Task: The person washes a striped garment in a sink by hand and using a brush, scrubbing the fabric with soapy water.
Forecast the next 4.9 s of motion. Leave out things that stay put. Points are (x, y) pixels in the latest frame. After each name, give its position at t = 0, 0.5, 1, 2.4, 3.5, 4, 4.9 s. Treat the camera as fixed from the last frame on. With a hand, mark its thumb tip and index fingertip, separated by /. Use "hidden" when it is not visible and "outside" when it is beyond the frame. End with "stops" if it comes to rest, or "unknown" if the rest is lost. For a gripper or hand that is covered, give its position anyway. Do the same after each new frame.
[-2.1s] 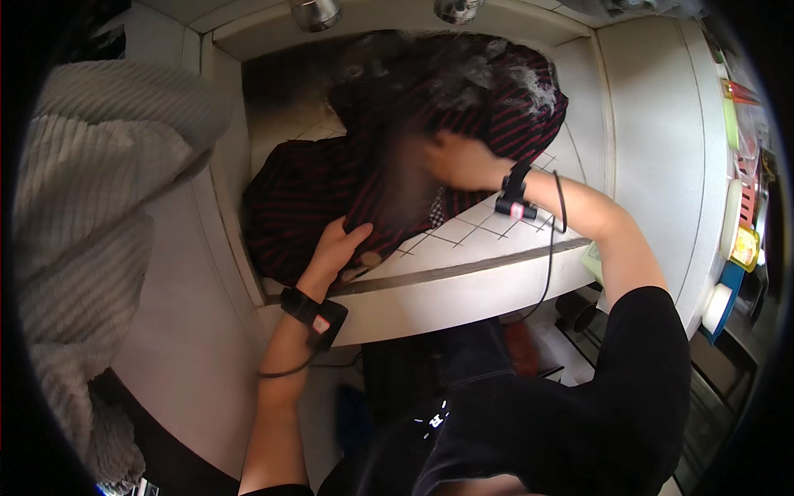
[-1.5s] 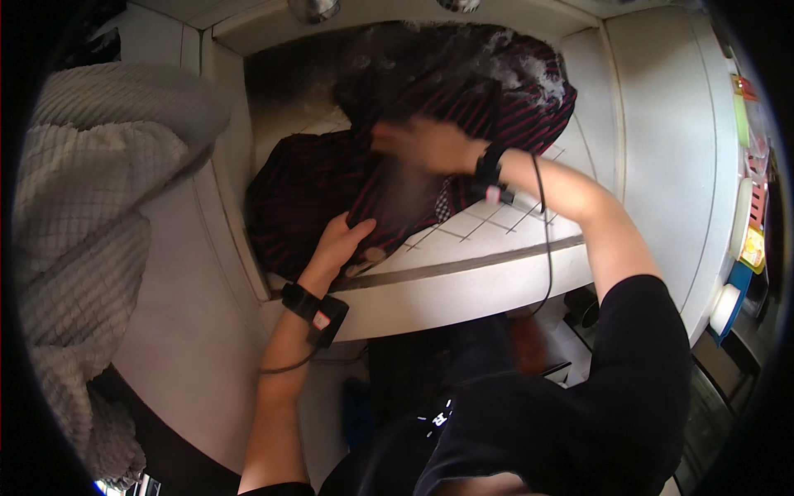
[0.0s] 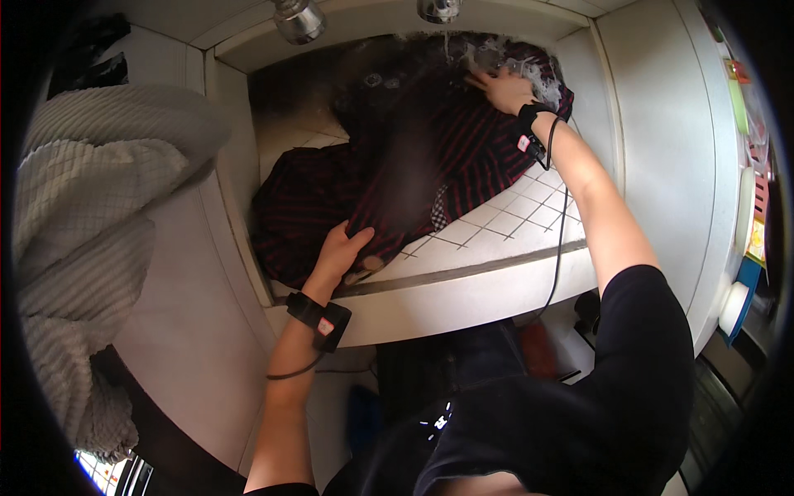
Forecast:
dark garment with red stripes: (403, 159) (404, 160) (404, 148) (409, 153) (397, 165) (388, 167) (394, 163)
wooden scrub brush: (483, 78) (439, 105) (392, 156) (401, 186) (511, 92) (506, 104) (405, 123)
left hand: (371, 228)/(371, 220) (371, 231)/(371, 222) (371, 232)/(371, 223) (395, 251)/(405, 246) (342, 190)/(359, 184) (241, 199)/(252, 179) (362, 230)/(378, 215)
right hand: (485, 88)/(468, 74) (446, 120)/(429, 104) (413, 160)/(384, 147) (431, 191)/(403, 180) (505, 106)/(518, 87) (504, 117)/(518, 90) (423, 151)/(403, 126)

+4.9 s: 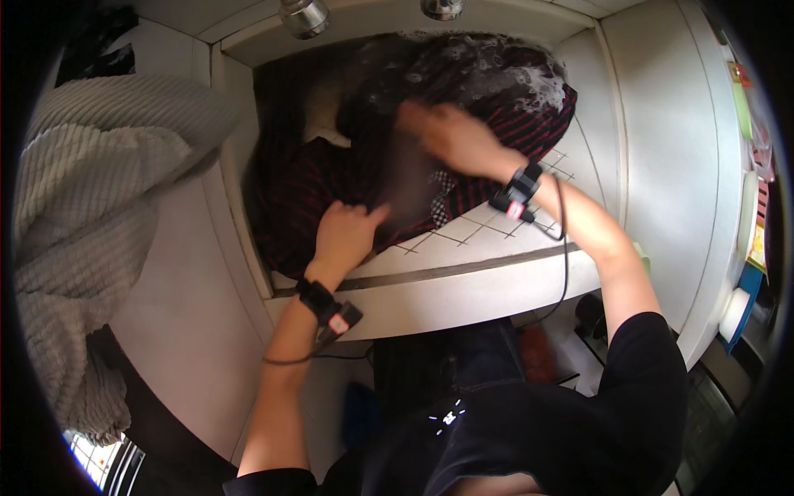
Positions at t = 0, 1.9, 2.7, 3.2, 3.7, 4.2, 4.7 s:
dark garment with red stripes: (399, 159) (405, 169) (389, 177) (415, 147) (403, 170) (400, 171) (419, 162)
wooden scrub brush: (412, 119) (529, 70) (522, 60) (624, 3) (542, 108) (514, 113) (361, 211)
left hand: (366, 224)/(382, 209) (324, 290)/(333, 277) (346, 242)/(321, 219) (284, 205)/(278, 193) (374, 252)/(369, 218) (383, 255)/(349, 204) (348, 201)/(351, 188)
right hand: (429, 148)/(409, 122) (516, 78)/(532, 71) (517, 72)/(519, 62) (608, 15)/outside (550, 122)/(557, 102) (507, 131)/(516, 98) (369, 251)/(368, 192)

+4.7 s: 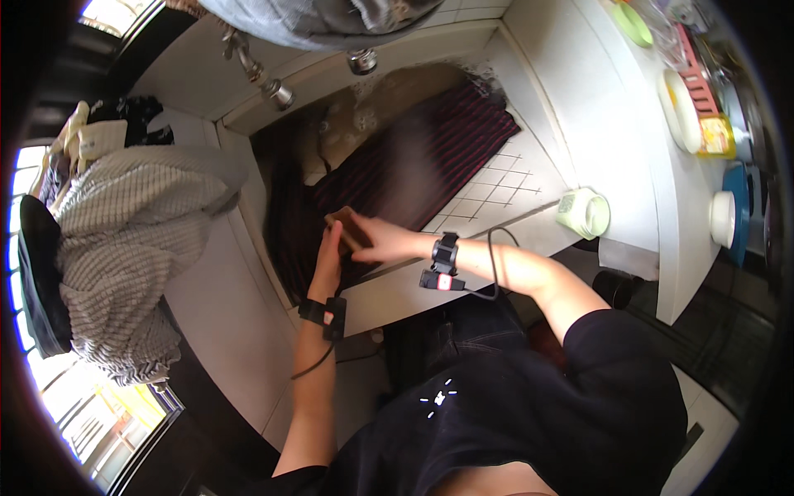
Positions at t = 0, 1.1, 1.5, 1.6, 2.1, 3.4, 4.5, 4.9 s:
wooden scrub brush: (349, 229) (314, 228) stops
left hand: (336, 223)/(340, 216) (321, 247)/(313, 218) (323, 245)/(314, 219) (325, 245)/(315, 219) (328, 246)/(316, 225) (321, 249)/(311, 227) stops
right hand: (359, 256)/(351, 214) (573, 210)/(573, 204) (583, 184)/(580, 175) (551, 175)/(545, 163) (389, 173)/(387, 170) (412, 201)/(404, 172) (451, 151)/(452, 122) (381, 194)/(368, 175)

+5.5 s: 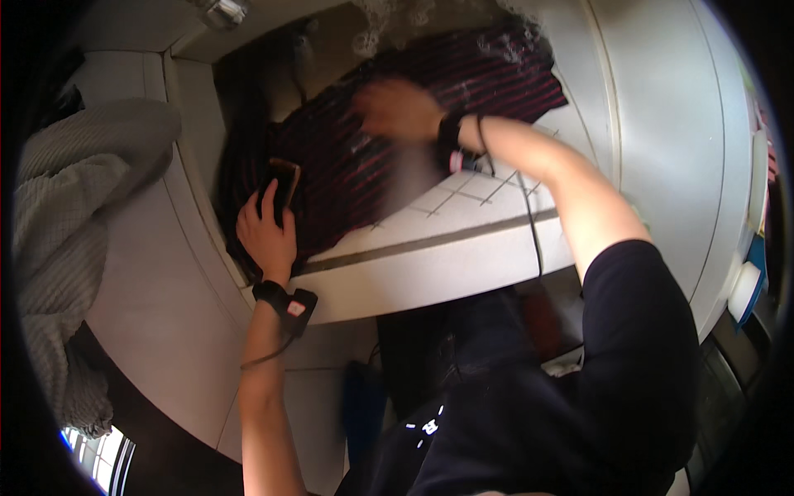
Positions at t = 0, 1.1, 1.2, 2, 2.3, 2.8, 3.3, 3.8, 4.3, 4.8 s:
wooden scrub brush: (280, 186) (285, 182) (285, 183) (377, 92) (388, 131) (326, 174) (430, 87) (533, 82) (521, 88) (401, 116)
left hand: (285, 211)/(275, 183) (291, 200)/(273, 169) (289, 200)/(270, 169) (340, 168)/(321, 143) (335, 203)/(294, 166) unknown
right hand: (371, 126)/(358, 104) (456, 118)/(459, 88) (435, 139)/(427, 108) (366, 112)/(358, 82) (408, 140)/(382, 131) (365, 162)/(332, 151) (439, 114)/(418, 90) (523, 98)/(517, 70) (519, 108)/(511, 77) (426, 128)/(405, 106)

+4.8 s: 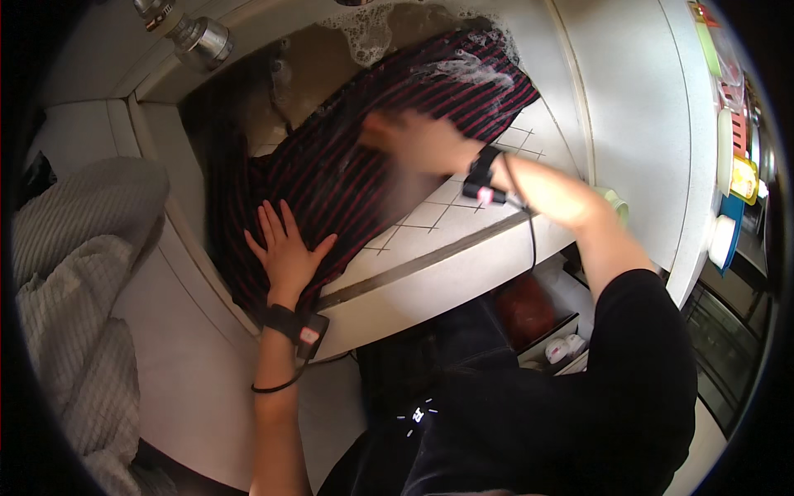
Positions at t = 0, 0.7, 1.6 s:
wooden scrub brush: (381, 131) (390, 113) (468, 56)
right hand: (407, 141)/(384, 121) (413, 127)/(390, 103) (463, 70)/(451, 41)

